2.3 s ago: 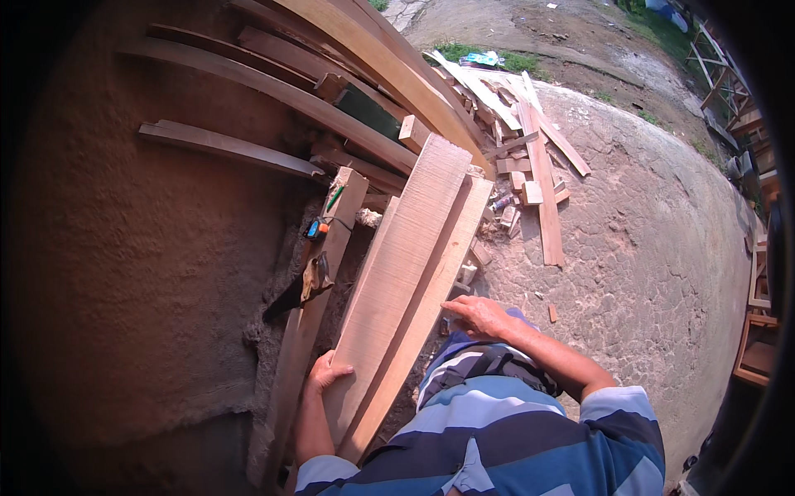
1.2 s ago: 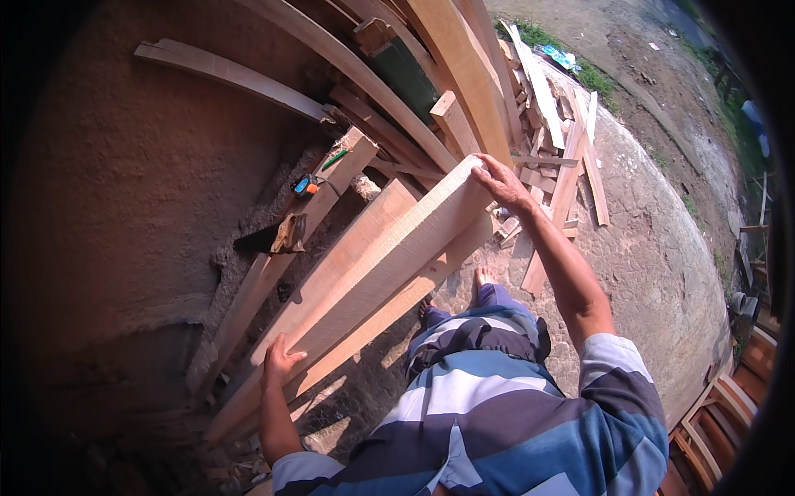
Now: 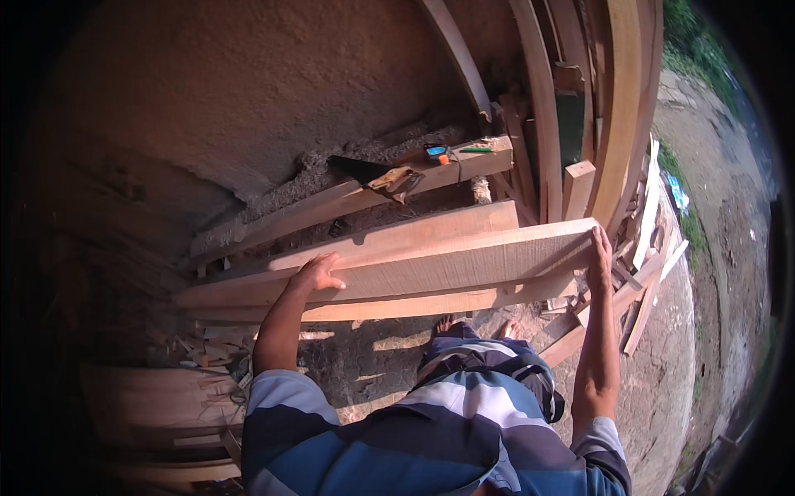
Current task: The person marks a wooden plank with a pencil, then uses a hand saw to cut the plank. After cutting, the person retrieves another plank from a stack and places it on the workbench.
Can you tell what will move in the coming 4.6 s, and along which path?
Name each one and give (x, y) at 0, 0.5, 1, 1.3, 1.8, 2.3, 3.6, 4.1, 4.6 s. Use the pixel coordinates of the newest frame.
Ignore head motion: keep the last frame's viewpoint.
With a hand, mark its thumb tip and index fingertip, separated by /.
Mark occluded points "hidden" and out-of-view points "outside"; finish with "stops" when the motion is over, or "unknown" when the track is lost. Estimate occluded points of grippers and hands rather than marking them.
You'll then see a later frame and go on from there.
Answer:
long wide pale wooden plank: (391, 273) (333, 278) (337, 276) (409, 291) (444, 284) (450, 305) (448, 316) (411, 317) (389, 303)
left hand: (342, 288)/(338, 261) (363, 277)/(355, 247) (361, 286)/(347, 260) (351, 305)/(335, 286) (406, 299)/(402, 266) (427, 324)/(440, 300) (424, 346)/(437, 316) (444, 337)/(448, 313) (456, 312)/(453, 286)
right hand: (596, 229)/(587, 223) (569, 216)/(570, 201) (568, 229)/(568, 210) (601, 263)/(603, 242) (595, 259)/(602, 249) (598, 296)/(589, 294) (589, 311)/(581, 308) (599, 306)/(593, 301) (582, 296)/(586, 275)

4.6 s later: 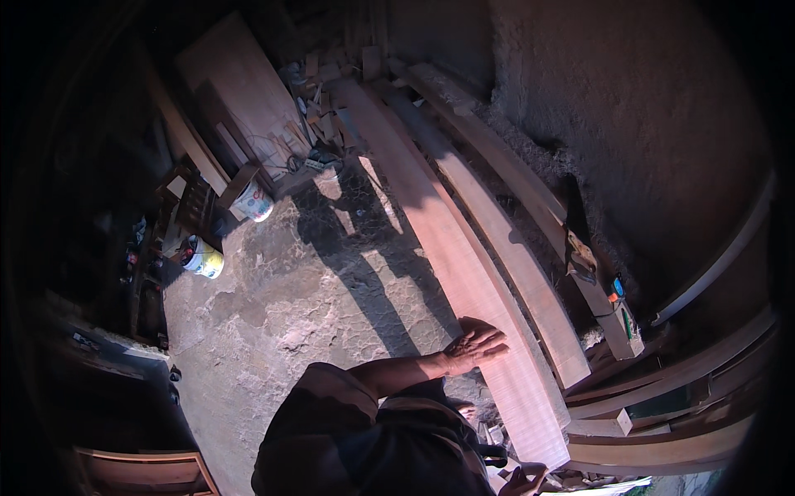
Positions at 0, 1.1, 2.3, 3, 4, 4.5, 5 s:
long wide pale wooden plank: (470, 291) (427, 200) (382, 142) (386, 131) (501, 326) stops
left hand: (483, 359)/(508, 348) (424, 251)/(418, 226) (372, 133)/(374, 140) (372, 122)/(372, 131) (386, 120)/(385, 105) (417, 262)/(458, 257) (454, 318)/(502, 316)
right hand: (519, 462)/(538, 459) (536, 371)/(558, 368) (403, 188)/(429, 173) (387, 179)/(411, 161) (377, 171)/(397, 151) (384, 284)/(400, 296) (449, 400)/(460, 413)

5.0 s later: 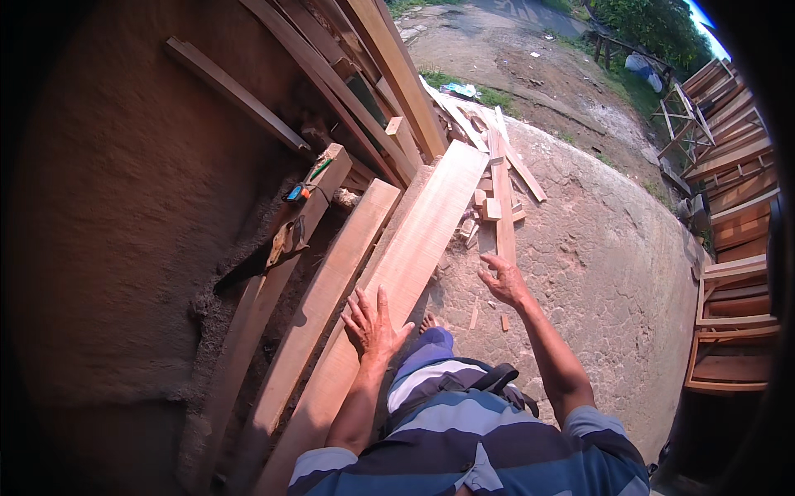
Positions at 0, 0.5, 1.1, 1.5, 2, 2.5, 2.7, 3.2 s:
long wide pale wooden plank: (388, 291) (401, 280) (406, 278) (405, 283) (406, 282) (415, 274) (408, 268) (400, 260)
left hand: (409, 328)/(378, 286) (409, 335)/(390, 288) (449, 271)/(416, 230) (450, 268)/(416, 227) (451, 264)/(417, 227) (459, 274)/(423, 232) (447, 267)/(415, 232) (456, 184)/(451, 151)
right hand: (480, 274)/(482, 257) (483, 176)/(484, 152) (458, 169)/(448, 157) (453, 165)/(453, 163) (513, 194)/(512, 191) (497, 180)/(485, 167) (484, 165)/(475, 154) (459, 141)/(458, 152)

